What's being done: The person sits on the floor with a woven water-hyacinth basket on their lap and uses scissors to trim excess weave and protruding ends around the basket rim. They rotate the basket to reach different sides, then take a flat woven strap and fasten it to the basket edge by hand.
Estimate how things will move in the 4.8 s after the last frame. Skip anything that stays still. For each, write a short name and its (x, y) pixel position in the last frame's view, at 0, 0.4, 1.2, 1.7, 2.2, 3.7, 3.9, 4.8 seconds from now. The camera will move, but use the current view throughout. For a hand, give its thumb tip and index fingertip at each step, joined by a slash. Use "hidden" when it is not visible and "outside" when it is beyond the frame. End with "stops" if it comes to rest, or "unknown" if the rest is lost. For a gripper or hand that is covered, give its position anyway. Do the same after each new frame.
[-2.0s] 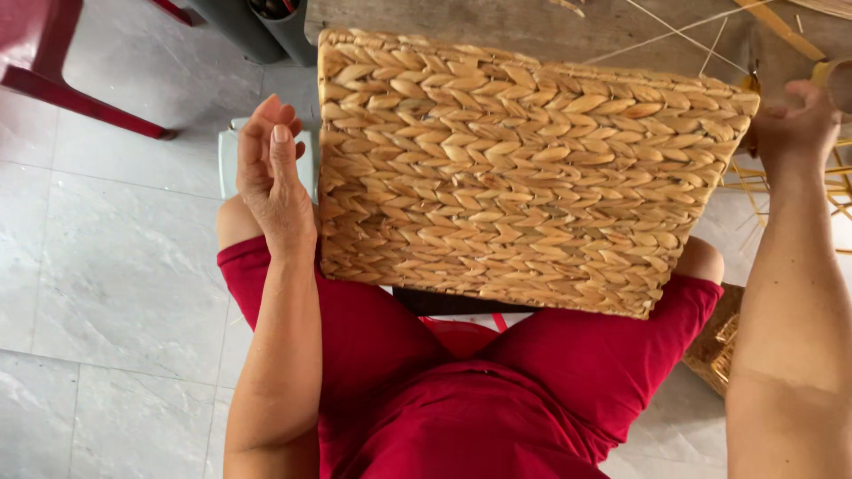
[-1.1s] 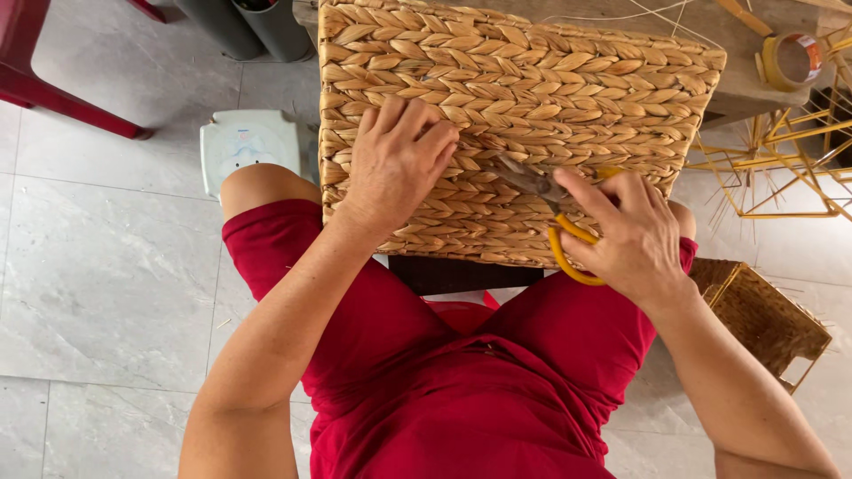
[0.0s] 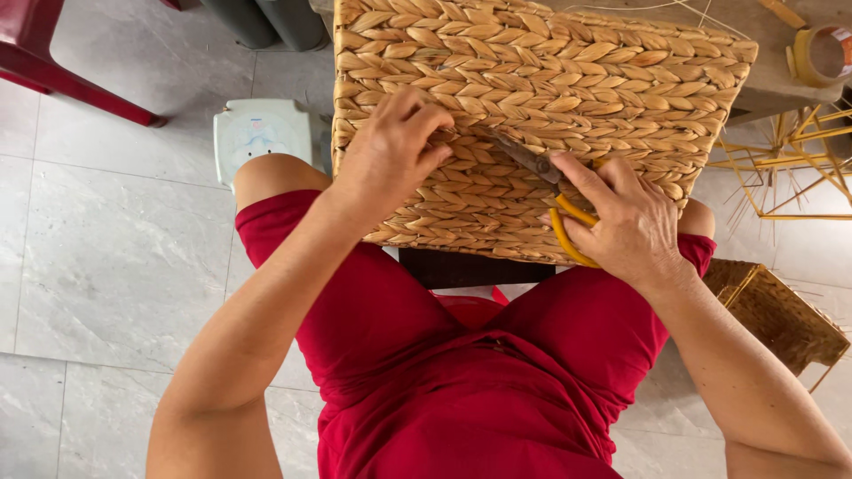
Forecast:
yellow-handled scissors: (559, 184) (507, 169) (544, 175) (527, 194) (539, 209) (488, 196) (484, 193) (483, 171)
left hand: (439, 139)/(439, 125) (410, 121)/(405, 118) (400, 122)/(396, 115) (443, 162)/(435, 165) (349, 117)/(344, 115) (402, 181)/(394, 178) (404, 176)/(396, 175) (388, 145)/(377, 149)
right hand: (548, 222)/(558, 157) (510, 205)/(500, 145) (536, 213)/(541, 149) (538, 233)/(524, 175) (538, 242)/(536, 184) (508, 226)/(480, 174) (501, 227)/(475, 176) (500, 207)/(479, 151)

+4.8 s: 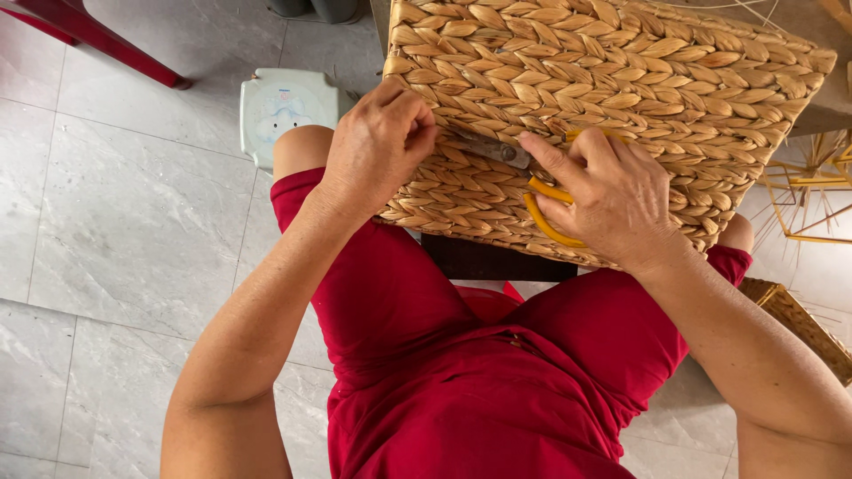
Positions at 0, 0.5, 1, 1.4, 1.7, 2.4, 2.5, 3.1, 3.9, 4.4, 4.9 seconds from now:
yellow-handled scissors: (526, 160) (516, 165) (543, 104) (532, 96) (582, 123) (594, 209) (594, 208) (494, 203) (701, 238) (768, 271) (761, 280)
left hand: (428, 124)/(417, 127) (432, 102)/(428, 106) (442, 50)/(437, 37) (444, 37)/(449, 31) unknown
right hand: (537, 200)/(525, 139) (516, 199)/(511, 137) (546, 152)/(547, 83) (534, 146)/(536, 74) (568, 139)/(583, 100) (576, 238)/(599, 183) (573, 235)/(597, 179) (504, 236)/(483, 179) (691, 263)/(688, 221) (794, 300)/(771, 256) (776, 306)/(754, 268)

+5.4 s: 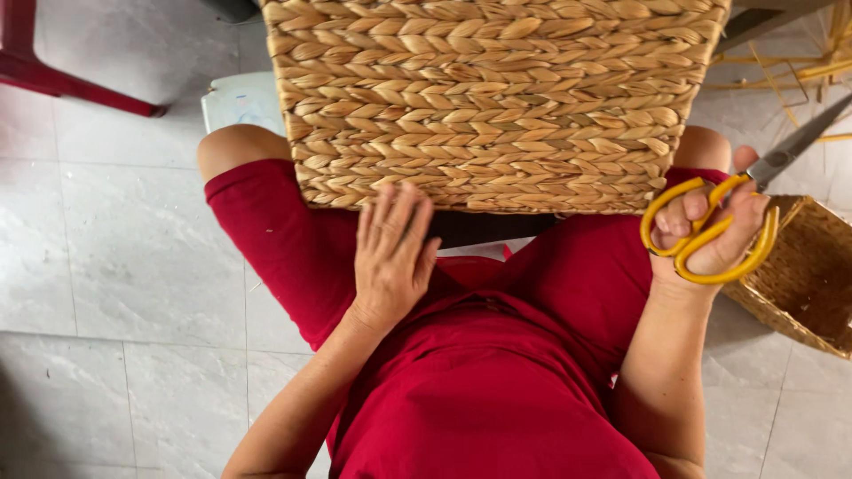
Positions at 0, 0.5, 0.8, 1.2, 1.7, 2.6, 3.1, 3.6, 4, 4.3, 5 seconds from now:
yellow-handled scissors: (745, 180) (753, 174) (639, 215) (514, 212) (489, 223) (706, 224) (695, 218) (689, 205) (674, 163) (684, 127) (666, 114)
left hand: (439, 241)/(432, 204) (417, 218)/(419, 191) (429, 194)/(430, 182) (422, 188)/(415, 185) (409, 178)/(398, 178) (577, 220)/(617, 167) (632, 207)/(652, 111) (589, 173)/(587, 93) (605, 31)/(649, 10) (622, 14)/(620, 13) outside
right hand: (765, 210)/(738, 174) (766, 206)/(747, 167) (613, 221)/(643, 171) (522, 237)/(504, 189) (495, 249)/(481, 201) (687, 227)/(719, 193) (676, 214)/(708, 180) (661, 207)/(701, 174) (655, 193)/(704, 132) (675, 164)/(708, 95) (660, 139)/(688, 74)

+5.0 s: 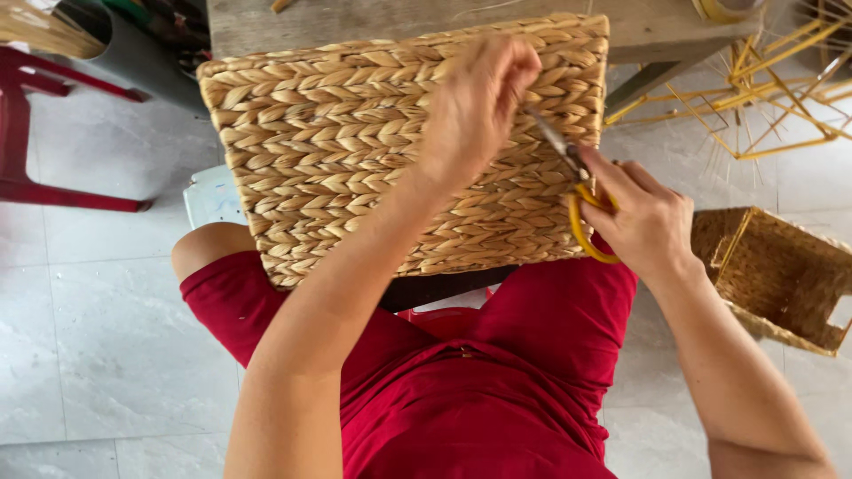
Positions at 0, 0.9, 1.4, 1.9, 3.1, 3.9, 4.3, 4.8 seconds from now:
large woven water-hyacinth basket: (415, 153) (415, 153) (420, 151) (419, 90) outside outside outside outside
yellow-handled scissors: (582, 180) (646, 93) (625, 143) hidden hidden outside outside outside
left hand: (539, 86)/(538, 88) (176, 140)/(180, 122) (230, 146)/(283, 145) (161, 118)/(203, 79) outside outside outside outside
right hand: (583, 199)/(589, 148) (636, 104)/(646, 86) (615, 112)/(615, 82) (686, 92)/(706, 45) outside outside outside outside

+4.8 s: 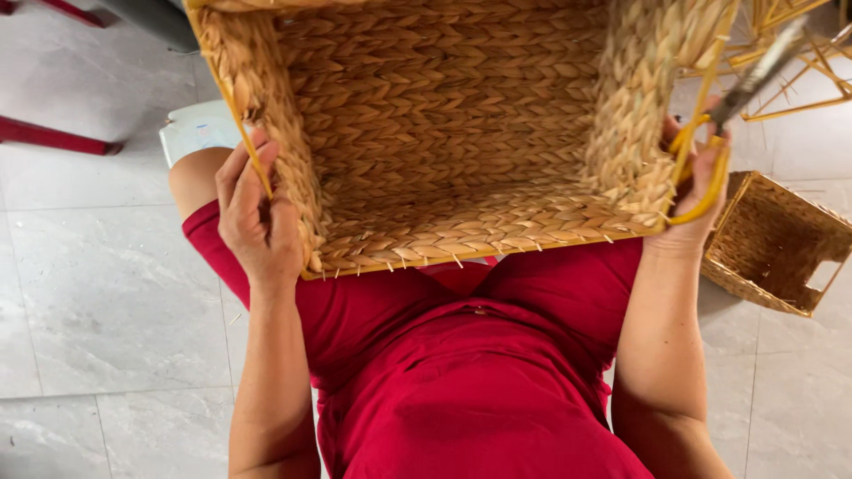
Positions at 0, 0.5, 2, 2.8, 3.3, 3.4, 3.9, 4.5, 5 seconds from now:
large woven water-hyacinth basket: (466, 126) (469, 118) (442, 96) (444, 80) (438, 96) (445, 100) (457, 101) (443, 76) (449, 111)
yellow-handled scissors: (712, 122) (731, 117) (759, 95) (784, 52) outside outside outside stops
left hand: (273, 198)/(269, 143) (266, 190)/(262, 134) (257, 145)/(253, 92) (257, 116)/(256, 92) (253, 128)/(270, 135) (256, 131)/(275, 143) (271, 132)/(293, 145) (175, 46)/(153, 13) outside
right hand: (714, 152)/(715, 114) (740, 155)/(728, 113) (717, 122)/(750, 86) (729, 82)/(766, 54) outside outside outside (617, 119)/(625, 71) (600, 132)/(601, 96)

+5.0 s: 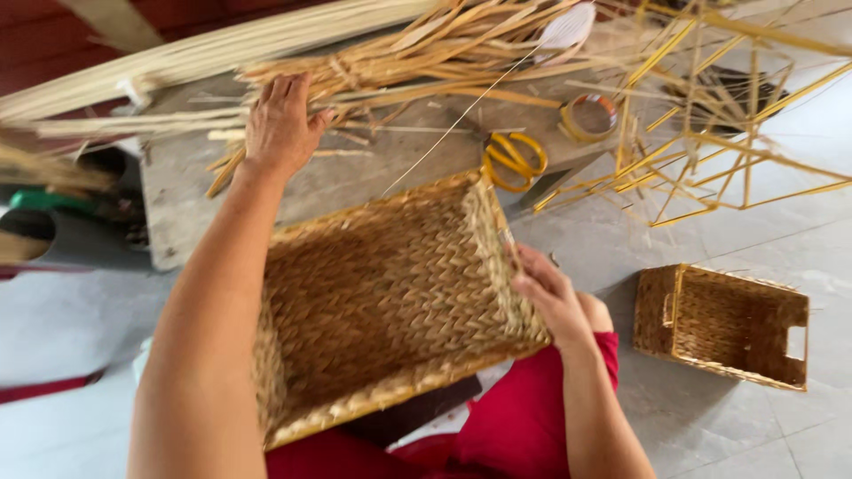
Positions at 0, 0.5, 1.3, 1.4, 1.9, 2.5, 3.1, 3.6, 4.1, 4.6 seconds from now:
large woven water-hyacinth basket: (393, 306) (370, 315) (384, 286) (383, 282) (377, 294) stops
tied bundle of dried hyacinth strips: (379, 64) (379, 78) (276, 81) (318, 102) (398, 198) (398, 280) (312, 69) (396, 78) stops
long flat hyacinth strip: hidden hidden hidden hidden hidden (533, 179) (588, 241) (570, 244) stops
thin dried hyacinth strip: hidden hidden hidden hidden hidden (452, 149) (460, 125) (453, 159) (380, 239) (368, 103)
left hand: (333, 110)/(312, 68) (364, 107)/(348, 68) (271, 46)/(290, 59) (326, 74)/(331, 72) (390, 185)/(419, 186) (397, 262)/(427, 258) (277, 29)/(295, 13) (457, 191)/(426, 172) (414, 183)/(428, 191) (351, 68)/(286, 23)
right hand: (516, 282)/(511, 253) (504, 302)/(499, 282) (510, 252)/(506, 234) (512, 248)/(508, 229) (514, 193)/(497, 189) (559, 149)/(555, 154) (590, 239)/(589, 236) (569, 240)/(567, 235) (575, 235)/(573, 232) (578, 240)/(576, 228)

